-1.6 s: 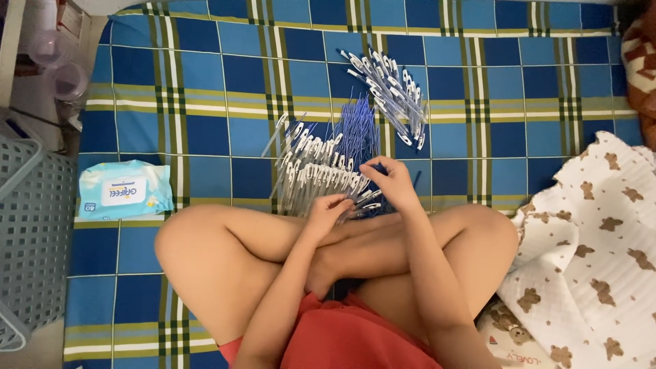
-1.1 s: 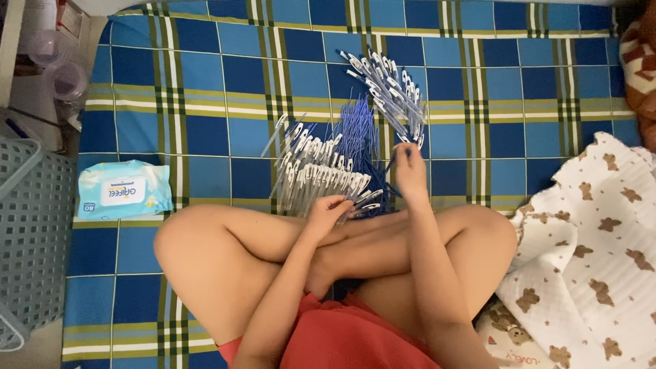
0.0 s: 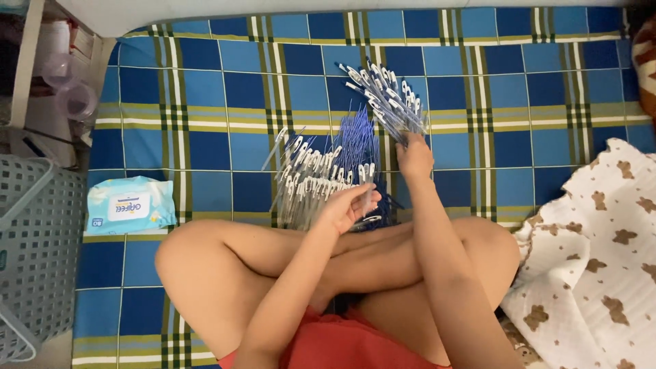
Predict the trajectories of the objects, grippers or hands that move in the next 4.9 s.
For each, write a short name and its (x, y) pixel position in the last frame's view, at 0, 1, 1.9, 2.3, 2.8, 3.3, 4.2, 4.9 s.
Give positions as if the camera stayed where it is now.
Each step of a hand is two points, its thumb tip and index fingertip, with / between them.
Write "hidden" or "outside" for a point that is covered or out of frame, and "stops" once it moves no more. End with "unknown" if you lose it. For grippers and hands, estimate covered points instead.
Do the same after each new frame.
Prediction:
clear pen with white clip: hidden (390, 146) (328, 193) (323, 196) (329, 195) (347, 198) stops
left hand: (370, 184)/(374, 184) (317, 207)/(309, 192) (315, 196)/(318, 186) (297, 187)/(316, 174) (332, 199)/(326, 184) (347, 209)/(345, 195) stops
right hand: (399, 143)/(404, 136) (394, 167)/(397, 168) (338, 196)/(336, 200) (331, 198)/(323, 202) (320, 218)/(325, 225) (346, 181)/(345, 179) (357, 167)/(351, 168) (358, 165)/(351, 165)

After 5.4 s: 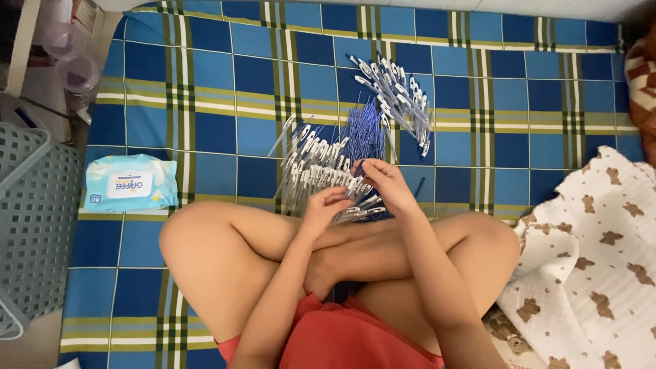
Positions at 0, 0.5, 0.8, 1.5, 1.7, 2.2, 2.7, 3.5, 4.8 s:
clear pen with white clip: (352, 186) (353, 185) (354, 185) (347, 187) (350, 186) (351, 190) (361, 159) (322, 190) hidden
clear pen with white clip: hidden hidden hidden hidden hidden hidden hidden (423, 150) (353, 205)
left hand: (353, 201)/(347, 184) (352, 200)/(353, 187) (354, 200)/(351, 184) (351, 198)/(346, 184) (350, 199)/(346, 185) (354, 198)/(352, 188) (373, 164)/(362, 158) (325, 204)/(329, 190) (350, 210)/(352, 205)
right hand: (363, 159)/(353, 161) (364, 159)/(356, 159) (370, 155)/(363, 155) (374, 159)/(368, 159) (364, 163)/(366, 167) (396, 147)/(390, 149) (399, 157)/(403, 155) (420, 165)/(426, 172) (361, 209)/(355, 210)

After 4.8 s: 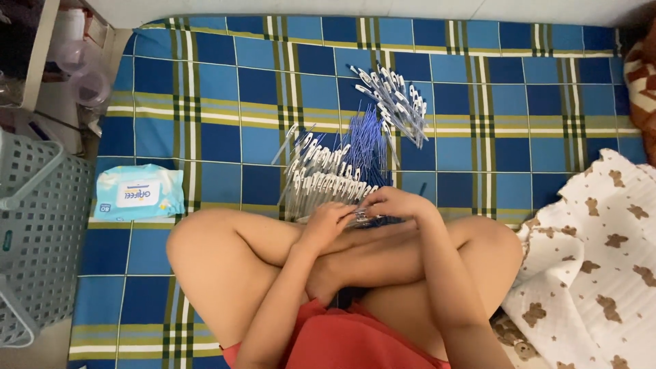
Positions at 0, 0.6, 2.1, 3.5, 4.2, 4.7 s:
clear pen with white clip: (358, 210) (357, 193) (351, 189) (365, 160) (327, 195) hidden
left hand: (355, 215)/(357, 211) (348, 204)/(348, 196) (349, 201)/(343, 193) (371, 171)/(357, 153) (330, 211)/(323, 193) (324, 200)/(319, 186)
right hand: (366, 214)/(360, 215) (376, 163)/(371, 161) (357, 174)/(361, 179) (375, 185)/(375, 183) (409, 145)/(412, 144) (406, 153)/(409, 153)

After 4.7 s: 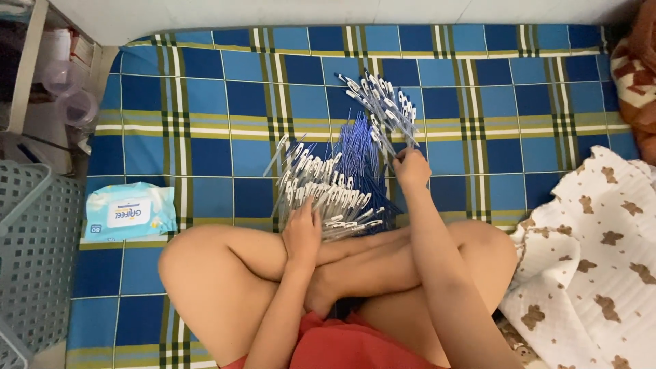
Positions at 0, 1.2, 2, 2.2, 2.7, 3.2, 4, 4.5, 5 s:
clear pen with white clip: (384, 144) (378, 152) (323, 193) (322, 194) (343, 203) (351, 208) (350, 197) (359, 185) (329, 204)
left hand: (315, 210)/(310, 196) (325, 205)/(322, 192) (326, 198)/(331, 199) (331, 201)/(331, 201) (349, 223)/(345, 218) (350, 225)/(352, 222) (360, 202)/(358, 210) (367, 182)/(370, 186) (325, 217)/(322, 211)
right hand: (397, 158)/(399, 158) (375, 172)/(381, 174) (327, 211)/(327, 214) (324, 216)/(328, 219) (342, 191)/(344, 186) (362, 170)/(363, 171) (379, 176)/(384, 174) (389, 153)/(391, 148) (386, 142)/(394, 136)

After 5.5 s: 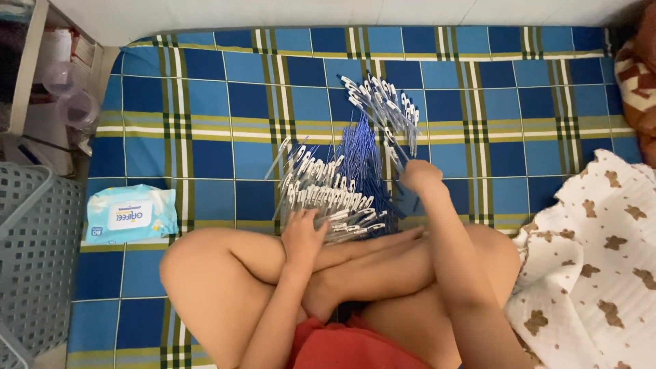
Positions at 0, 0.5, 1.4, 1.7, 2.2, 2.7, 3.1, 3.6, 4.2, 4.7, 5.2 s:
clear pen with white clip: (396, 159) (328, 216) (343, 214) (347, 214) (351, 218) (351, 220) (351, 198) (357, 191) (316, 207) hidden hidden
clear pen with white clip: hidden (393, 148) (393, 148) (393, 148) (393, 148) (393, 148) (393, 148) (393, 148) (397, 147) (323, 205) (343, 207)
left hand: (328, 222)/(317, 212) (333, 200)/(333, 206) (355, 230)/(353, 233) (353, 231)/(354, 235) (354, 235)/(355, 234) (353, 237)/(354, 234) (360, 196)/(363, 202) (365, 184)/(370, 193) (322, 218)/(316, 209) (325, 199)/(324, 198) (342, 218)/(340, 213)
right hand: (406, 179)/(412, 183) (333, 228)/(335, 231) (339, 199)/(338, 193) (348, 188)/(346, 186) (369, 174)/(368, 172) (379, 170)/(377, 167) (384, 177)/(385, 175) (379, 185)/(382, 184) (402, 167)/(406, 166) (327, 217)/(326, 208) (358, 172)/(352, 172)

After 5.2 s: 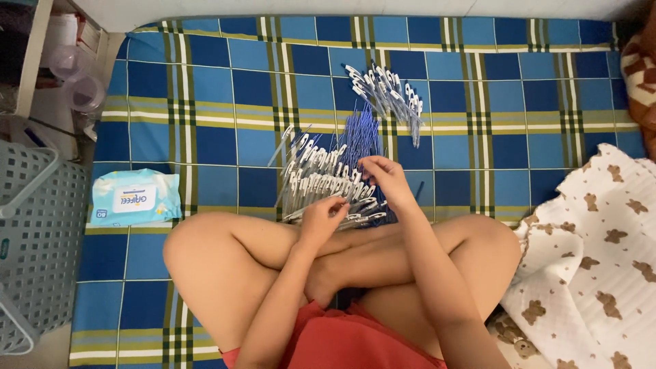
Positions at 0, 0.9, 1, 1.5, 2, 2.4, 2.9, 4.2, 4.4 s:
clear pen with white clip: (351, 194) (361, 198) (362, 199) (361, 171) (356, 174) (325, 202) hidden hidden hidden
clear pen with white clip: hidden hidden hidden hidden hidden (421, 139) (344, 190) (354, 196) (360, 202)
left hand: (349, 206)/(347, 201) (353, 210)/(354, 207) (353, 211)/(354, 207) (365, 177)/(361, 176) (358, 187)/(355, 177) (325, 213)/(318, 201) (347, 191)/(345, 188) (357, 212)/(351, 205) (355, 215)/(350, 206)
right hand: (365, 160)/(359, 161) (418, 134)/(414, 141) (416, 134)/(415, 142) (397, 166)/(406, 167) (410, 142)/(420, 146) (418, 161)/(423, 174) (352, 212)/(350, 217) (357, 180)/(359, 176) (378, 162)/(375, 161)

